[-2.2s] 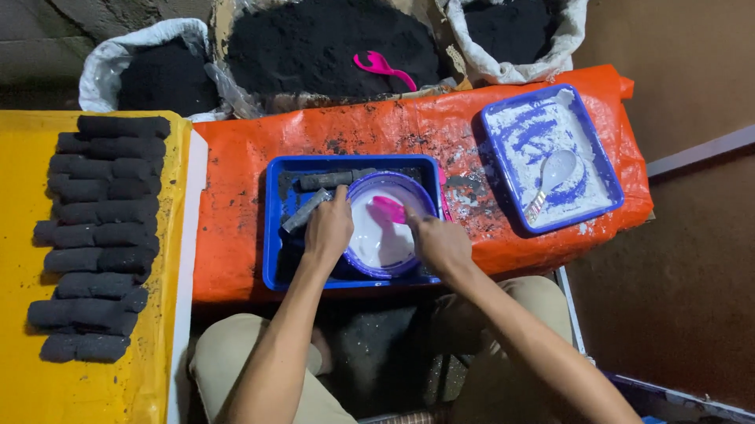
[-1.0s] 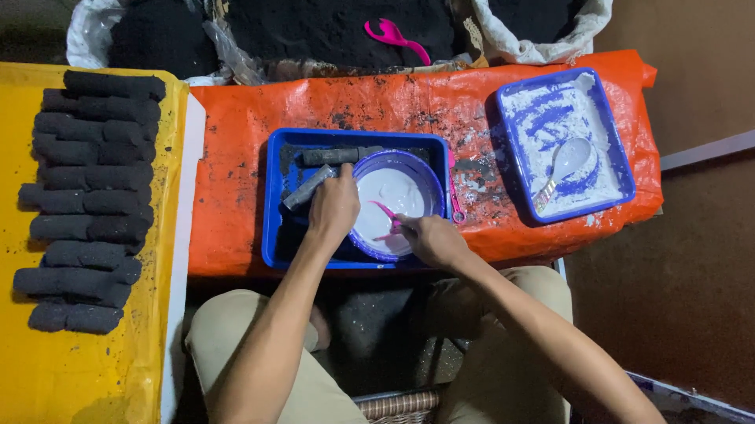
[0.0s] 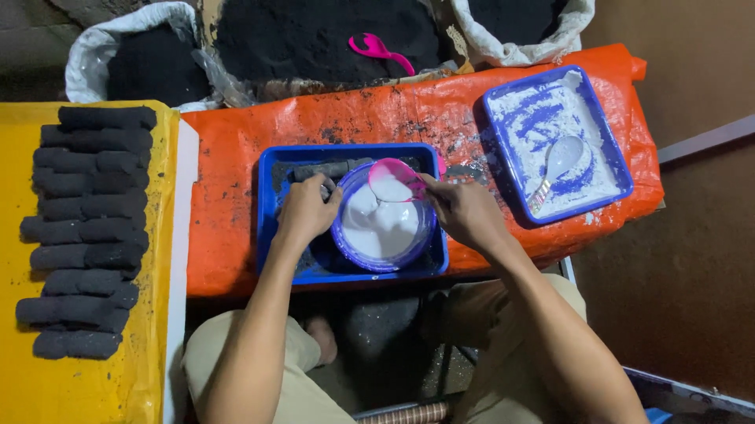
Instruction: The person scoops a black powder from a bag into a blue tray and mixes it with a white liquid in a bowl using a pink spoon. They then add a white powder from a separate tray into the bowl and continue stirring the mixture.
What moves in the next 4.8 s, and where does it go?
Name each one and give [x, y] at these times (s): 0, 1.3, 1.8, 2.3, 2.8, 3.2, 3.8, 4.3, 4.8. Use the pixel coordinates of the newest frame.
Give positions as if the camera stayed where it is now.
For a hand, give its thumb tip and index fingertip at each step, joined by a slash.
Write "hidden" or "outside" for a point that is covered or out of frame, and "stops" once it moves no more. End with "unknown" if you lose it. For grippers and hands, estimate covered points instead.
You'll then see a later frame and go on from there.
pink plastic spoon: [400, 181] [401, 234] [370, 201] [401, 232] [368, 209] [390, 231] [410, 222] [407, 183] [413, 221]
left hand: [340, 195]/[334, 196] [346, 188]/[342, 188] [345, 190]/[341, 190] [347, 188]/[343, 191] [347, 189]/[341, 189] [348, 189]/[343, 187] [347, 190]/[341, 180] [345, 193]/[338, 181] [336, 215]/[321, 204]
right hand: [431, 200]/[420, 184] [433, 256]/[417, 229] [399, 221]/[383, 203] [435, 250]/[416, 229] [400, 229]/[380, 208] [433, 241]/[409, 224] [434, 235]/[433, 235] [440, 206]/[428, 201] [437, 227]/[433, 235]

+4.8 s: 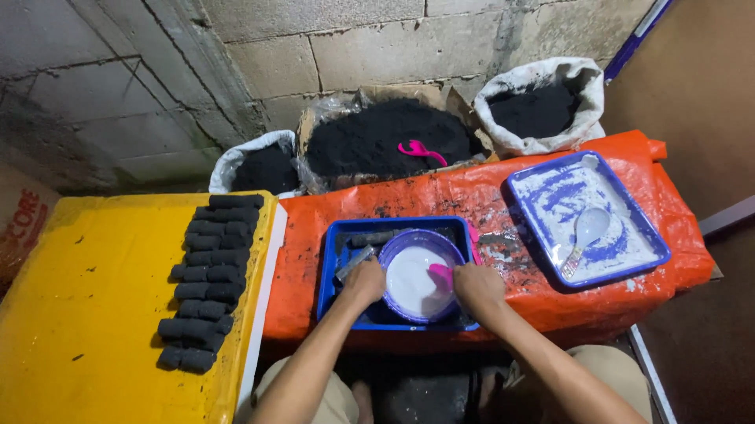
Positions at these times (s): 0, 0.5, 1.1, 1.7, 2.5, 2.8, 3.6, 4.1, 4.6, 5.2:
pink plastic spoon: [442, 273] [430, 251] [416, 288] [405, 262] [440, 269] [429, 288] [413, 265] [424, 254] [419, 260] [404, 258]
left hand: [381, 269]/[370, 261] [382, 260]/[372, 257] [387, 251]/[384, 252] [389, 251]/[386, 253] [386, 253]/[384, 254] [385, 253]/[383, 254] [383, 253]/[377, 250] [383, 253]/[377, 253] [384, 250]/[378, 242] [387, 251]/[385, 250]
right hand: [463, 278]/[461, 286] [455, 266]/[447, 263] [444, 298]/[433, 294] [431, 274]/[420, 265] [461, 274]/[462, 278] [448, 307]/[446, 308] [427, 277]/[423, 271] [441, 269]/[437, 260] [442, 267]/[434, 261] [429, 272]/[419, 260]

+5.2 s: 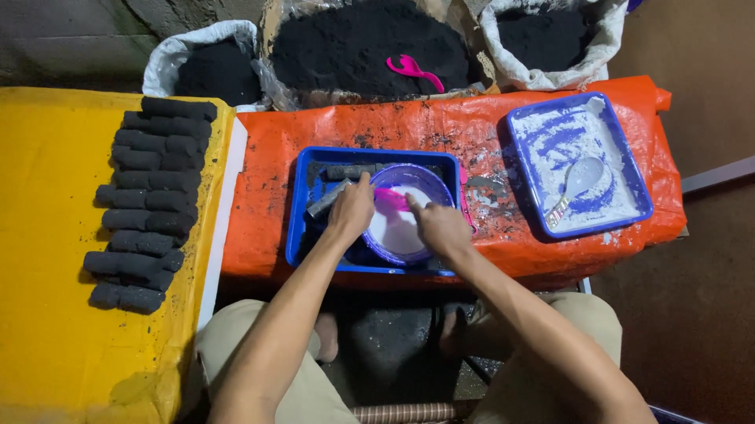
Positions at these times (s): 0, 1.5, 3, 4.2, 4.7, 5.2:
pink plastic spoon: [393, 199] [416, 236] [411, 190] [388, 230] [422, 196] [407, 236]
right hand: [420, 217]/[409, 203] [442, 255]/[432, 236] [433, 223]/[422, 200] [417, 242]/[406, 229] [448, 218]/[437, 202] [435, 249]/[422, 236]

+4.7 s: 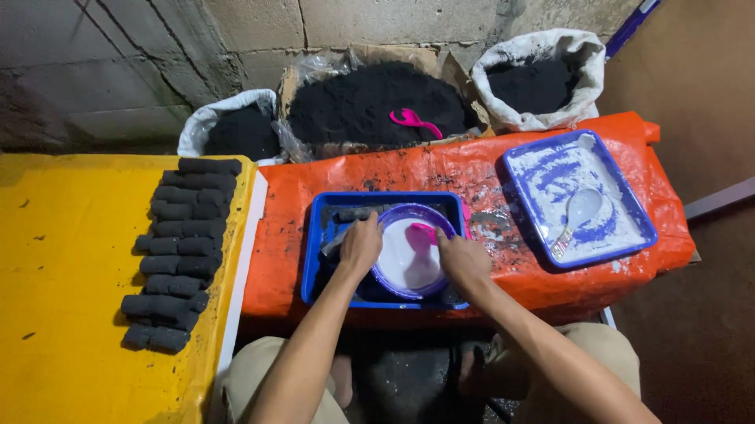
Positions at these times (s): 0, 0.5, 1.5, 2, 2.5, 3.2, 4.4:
pink plastic spoon: [425, 232] [413, 270] [421, 264] [396, 246] [431, 245] [413, 268] [433, 240]
right hand: [450, 251]/[439, 238] [440, 282]/[427, 270] [447, 279]/[436, 273] [422, 260]/[410, 250] [454, 262]/[447, 254] [437, 274]/[435, 279] [456, 255]/[449, 244]

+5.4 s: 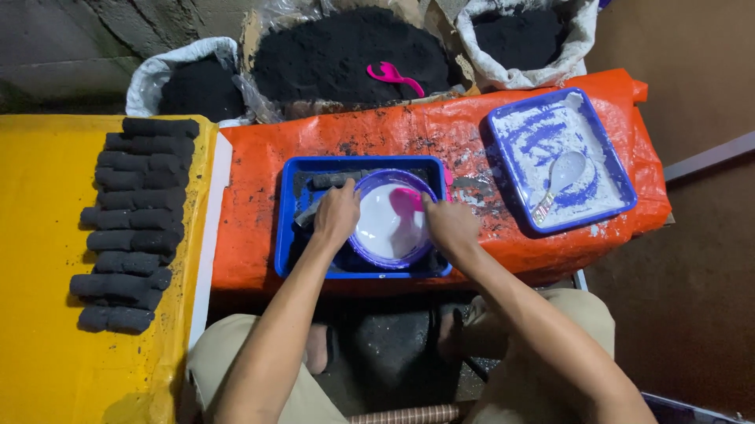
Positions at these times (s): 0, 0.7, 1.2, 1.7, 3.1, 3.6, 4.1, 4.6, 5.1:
pink plastic spoon: [409, 198] [412, 223] [375, 222] [415, 217] [375, 234] [408, 202] [392, 239] [402, 192] [395, 242]
right hand: [435, 214]/[425, 206] [437, 237]/[427, 228] [401, 230]/[393, 226] [438, 238]/[429, 223] [402, 242]/[394, 238] [434, 221]/[423, 207] [420, 249]/[411, 246] [426, 216]/[417, 201] [424, 258]/[412, 243]

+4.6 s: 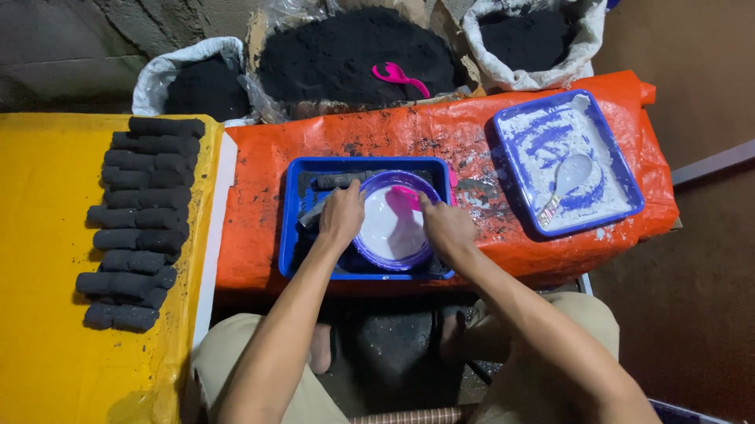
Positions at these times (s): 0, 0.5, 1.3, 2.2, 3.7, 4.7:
pink plastic spoon: [407, 194] [399, 244] [395, 204] [453, 164] [552, 176] [517, 170]
round purple bowl: [398, 220] [399, 219] [397, 220] [402, 191] [493, 187] [493, 187]
left hand: [363, 193]/[360, 193] [365, 192]/[360, 194] [364, 193]/[362, 195] [358, 172]/[357, 175] [439, 268]/[427, 253] [407, 245]/[399, 236]
right hand: [431, 218]/[422, 203] [428, 260]/[417, 245] [420, 219]/[410, 208] [443, 193]/[459, 197] [532, 209]/[534, 213] [531, 188]/[537, 186]

